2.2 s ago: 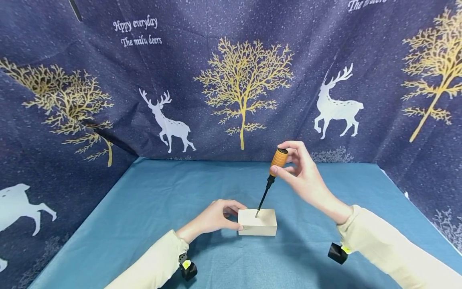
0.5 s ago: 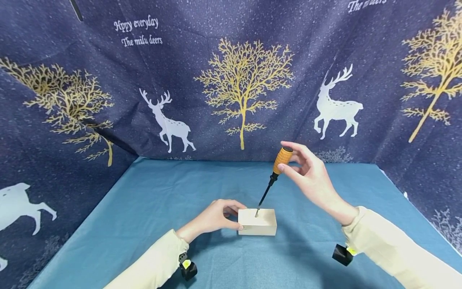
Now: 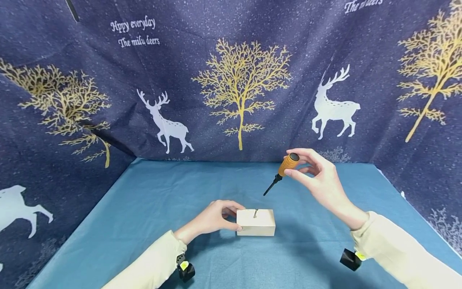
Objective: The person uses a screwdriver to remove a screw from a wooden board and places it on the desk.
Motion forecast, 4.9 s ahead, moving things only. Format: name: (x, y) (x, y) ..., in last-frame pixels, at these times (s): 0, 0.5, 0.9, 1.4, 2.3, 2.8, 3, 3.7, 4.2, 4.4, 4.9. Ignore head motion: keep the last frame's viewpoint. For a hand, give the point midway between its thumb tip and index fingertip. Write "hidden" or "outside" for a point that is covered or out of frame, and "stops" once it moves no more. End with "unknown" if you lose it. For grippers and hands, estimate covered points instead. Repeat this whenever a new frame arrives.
orange-handled screwdriver: (279, 176) (289, 182) (296, 186) (303, 191) (311, 210) (308, 220) (305, 223) (297, 223) stops
right hand: (286, 161) (301, 174) (309, 183) (318, 190) (316, 214) (312, 229) (308, 234) (299, 233) (298, 229) stops

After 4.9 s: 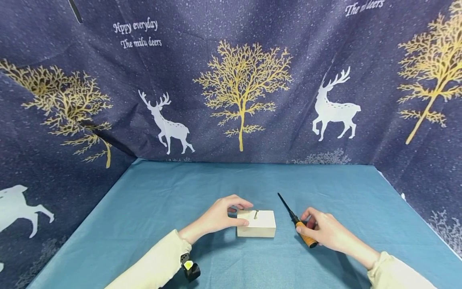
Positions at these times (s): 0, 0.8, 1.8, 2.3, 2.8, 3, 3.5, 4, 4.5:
small dark screw: (256, 214) (257, 214) (256, 213) (255, 211) (249, 209) (244, 208) (228, 206) (216, 210) (211, 209)
left hand: (250, 216) (258, 217) (258, 216) (258, 216) (250, 208) (245, 206) (229, 203) (216, 209) (211, 211)
right hand: (298, 228) (299, 225) (299, 225) (299, 224) (299, 223) (299, 223) (300, 221) stops

